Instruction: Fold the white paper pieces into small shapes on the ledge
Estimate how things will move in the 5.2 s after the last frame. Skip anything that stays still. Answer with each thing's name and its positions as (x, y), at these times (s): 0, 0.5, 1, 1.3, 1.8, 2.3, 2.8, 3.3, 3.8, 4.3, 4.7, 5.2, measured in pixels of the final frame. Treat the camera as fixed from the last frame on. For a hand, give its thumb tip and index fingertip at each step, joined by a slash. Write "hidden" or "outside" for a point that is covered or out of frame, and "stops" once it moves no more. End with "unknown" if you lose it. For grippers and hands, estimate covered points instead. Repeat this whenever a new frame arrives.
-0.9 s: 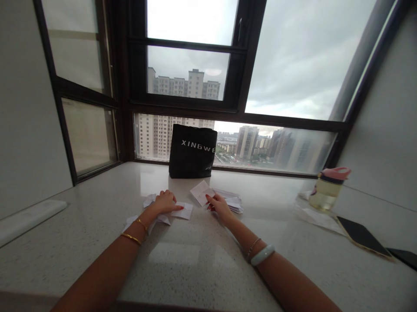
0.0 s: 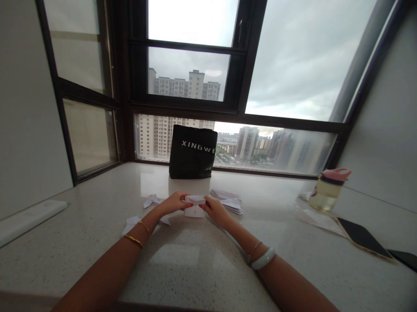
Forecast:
square folded white papers: (195, 206) (207, 211) (228, 219) (228, 219) (234, 216) stops
V-shaped folded white paper: (152, 201) (152, 201) (152, 201) (152, 202) (186, 205) (192, 217) (193, 216) (193, 212) (194, 208) (193, 210) (194, 210) (197, 208)
V-shaped folded white paper: (164, 220) (164, 220) (164, 220) (164, 220) (164, 220) (157, 222) (186, 212) (192, 211) hidden hidden hidden hidden
V-shaped folded white paper: (131, 224) (131, 224) (131, 224) (131, 224) (131, 224) (131, 224) (131, 224) (131, 224) (131, 224) (131, 224) (135, 227) (181, 211)
left hand: (194, 207)/(194, 201) (194, 199)/(194, 200) (157, 186)/(159, 184) (156, 201)/(150, 198) (192, 202)/(186, 201) (156, 221)/(151, 215) (189, 214)/(186, 207) (195, 211)/(195, 198) (197, 209)/(194, 211) (176, 215)/(178, 208) (139, 225)/(136, 215) (182, 206)/(177, 204)
right hand: (201, 206)/(202, 207) (212, 210)/(219, 212) (234, 221)/(243, 226) (232, 223)/(243, 227) (198, 205)/(199, 209) (196, 213)/(198, 215) (196, 210)/(195, 213) (192, 210)/(196, 211) (196, 205)/(200, 208) stops

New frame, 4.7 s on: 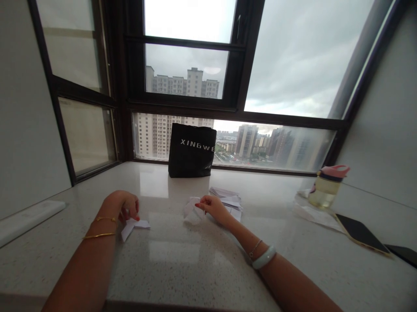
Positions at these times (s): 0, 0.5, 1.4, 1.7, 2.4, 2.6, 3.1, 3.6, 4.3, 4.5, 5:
V-shaped folded white paper: (193, 209) (196, 207) (194, 214) (194, 214) (194, 205) (192, 204) (191, 204) (196, 199) (236, 240) (238, 242) (241, 239)
V-shaped folded white paper: (134, 226) (179, 210) (192, 213) hidden hidden hidden hidden hidden hidden hidden hidden
left hand: (138, 224)/(135, 214) (181, 205)/(176, 202) (198, 207)/(194, 204) (198, 206)/(193, 203) (197, 192)/(196, 197) (197, 191)/(199, 204) (196, 192)/(199, 204) (202, 195)/(193, 209) (191, 185)/(200, 200) (191, 185)/(200, 200) (186, 183)/(192, 193)
right hand: (195, 205)/(200, 208) (197, 204)/(202, 207) (198, 206)/(197, 211) (198, 205)/(199, 213) (197, 201)/(197, 203) (197, 200)/(197, 203) (197, 199)/(196, 202) (198, 199)/(198, 200) (236, 237)/(245, 240) (240, 242)/(246, 240) (209, 203)/(209, 200)

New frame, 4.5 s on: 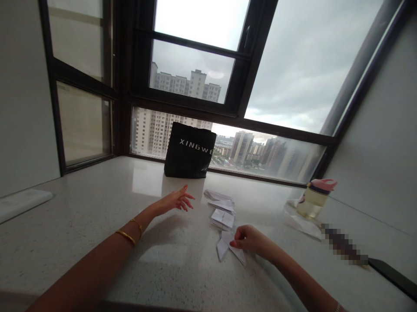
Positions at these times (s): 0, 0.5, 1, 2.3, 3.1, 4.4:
left hand: (188, 186)/(195, 201) (182, 183)/(187, 193) (173, 193)/(175, 196) (177, 201)/(179, 202) stops
right hand: (231, 246)/(237, 244) (204, 205)/(204, 202) (168, 212)/(172, 202) (169, 212)/(173, 201) unknown

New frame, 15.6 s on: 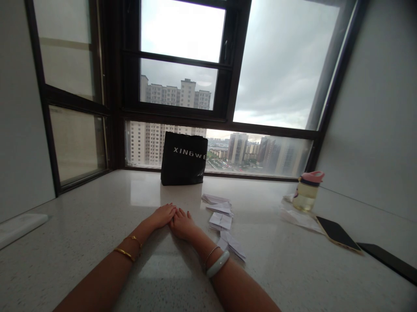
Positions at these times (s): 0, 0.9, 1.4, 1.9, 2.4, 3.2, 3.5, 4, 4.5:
square folded white papers: (220, 221) (220, 221) (220, 221) (203, 207) (200, 207) hidden hidden hidden hidden
V-shaped folded white paper: (231, 244) (231, 244) (237, 237) (200, 220) (199, 216) hidden hidden (197, 211) (193, 212)
stack of folded white paper triangles: (218, 204) (218, 204) (217, 205) (200, 203) (198, 207) (196, 210) stops
right hand: (169, 222)/(171, 210) (183, 202)/(185, 203) (223, 201)/(224, 197) (207, 201)/(204, 203) (213, 209)/(212, 205) (207, 217)/(205, 207) unknown

